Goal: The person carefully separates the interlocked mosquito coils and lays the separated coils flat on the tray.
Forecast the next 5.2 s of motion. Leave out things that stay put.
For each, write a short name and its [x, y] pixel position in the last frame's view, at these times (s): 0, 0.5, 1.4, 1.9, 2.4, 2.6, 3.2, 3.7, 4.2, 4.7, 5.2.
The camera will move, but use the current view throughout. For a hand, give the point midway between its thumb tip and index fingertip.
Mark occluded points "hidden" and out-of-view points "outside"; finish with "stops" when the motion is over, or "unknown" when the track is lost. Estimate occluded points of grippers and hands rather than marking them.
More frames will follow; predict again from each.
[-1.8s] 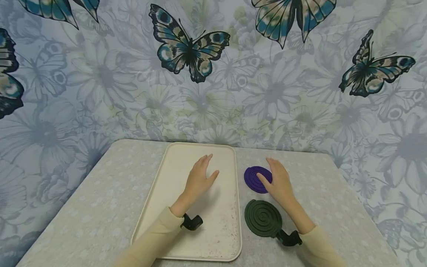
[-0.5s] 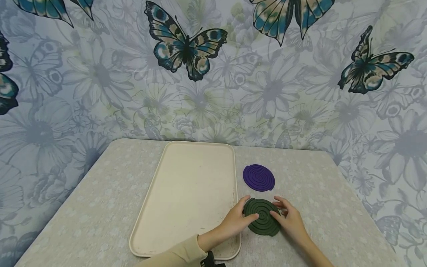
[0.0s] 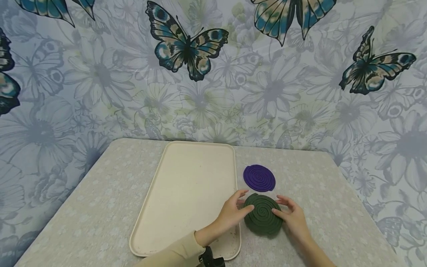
green mosquito coil: [262, 213] [246, 178] [222, 156] [228, 157] [226, 156] [226, 157] [228, 156] [228, 157] [224, 155] stops
green mosquito coil: [264, 213] [248, 178] [223, 156] [228, 157] [227, 156] [227, 157] [229, 156] [229, 157] [226, 155] stops
left hand: [245, 197] [224, 170] [203, 153] [216, 161] [217, 160] [217, 159] [207, 151] [217, 161] [217, 160] stops
right hand: [268, 201] [255, 171] [228, 152] [228, 152] [223, 154] [224, 154] [229, 152] [224, 154] [221, 155] [222, 154] [226, 154]

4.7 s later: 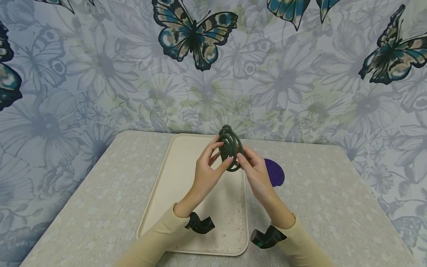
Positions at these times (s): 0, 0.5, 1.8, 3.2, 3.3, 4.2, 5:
left hand: [223, 151] [224, 153] [216, 145] [213, 149] [211, 148] [206, 144] [205, 143]
right hand: [230, 149] [234, 150] [237, 150] [251, 143] [250, 144] [250, 146] [248, 149]

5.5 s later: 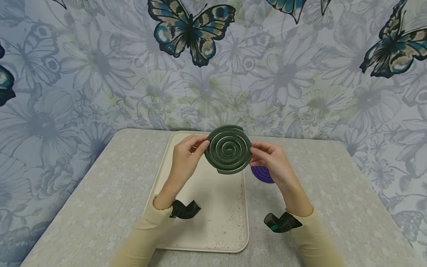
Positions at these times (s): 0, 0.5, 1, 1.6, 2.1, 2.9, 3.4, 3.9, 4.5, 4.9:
green mosquito coil: [228, 149] [224, 144] [211, 136] [197, 133] [194, 143] [188, 151] stops
green mosquito coil: [229, 150] [229, 147] [234, 143] [237, 141] [228, 148] [218, 148] [220, 151] stops
left hand: [204, 141] [198, 139] [187, 132] [176, 131] [175, 140] [169, 147] [167, 147] [169, 146] [224, 152] [248, 157]
right hand: [243, 147] [244, 144] [248, 141] [249, 141] [241, 146] [230, 146] [228, 149] [229, 151] [253, 152] [271, 157]

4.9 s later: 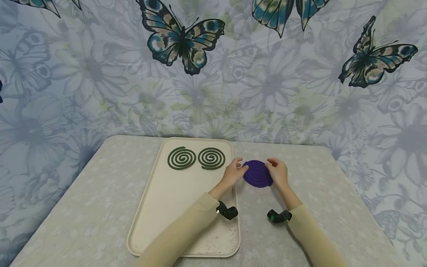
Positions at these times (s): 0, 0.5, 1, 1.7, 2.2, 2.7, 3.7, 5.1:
purple mosquito coil: [258, 174] [257, 173] [252, 165] [224, 154] [222, 155] [222, 153] [224, 152] [227, 148]
purple mosquito coil: [258, 174] [259, 173] [254, 165] [225, 154] [224, 155] [224, 153] [226, 152] [229, 148]
left hand: [239, 162] [243, 163] [230, 159] [202, 150] [204, 156] [215, 159] [218, 161] [222, 163]
right hand: [261, 161] [264, 167] [263, 162] [238, 152] [231, 155] stops

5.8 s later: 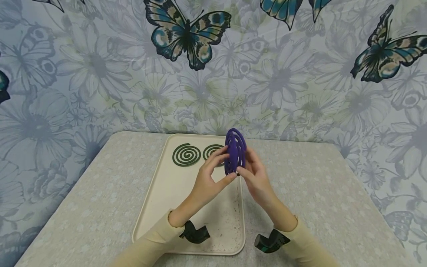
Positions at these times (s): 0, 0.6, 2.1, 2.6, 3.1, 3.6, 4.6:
purple mosquito coil: [234, 152] [217, 149] [214, 146] [215, 149] [217, 152] [215, 156] [196, 161]
purple mosquito coil: [238, 151] [240, 148] [239, 145] [241, 147] [245, 151] [248, 155] [244, 150]
left hand: [229, 164] [212, 154] [196, 141] [197, 141] [199, 142] [197, 143] [178, 154]
right hand: [231, 154] [244, 148] [248, 147] [251, 146] [253, 145] [256, 147] [252, 149]

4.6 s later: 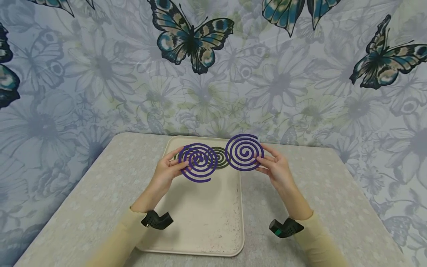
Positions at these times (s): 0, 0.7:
purple mosquito coil: [197, 162] [182, 185]
purple mosquito coil: [244, 152] [232, 168]
left hand: [180, 155] [168, 176]
right hand: [253, 152] [240, 166]

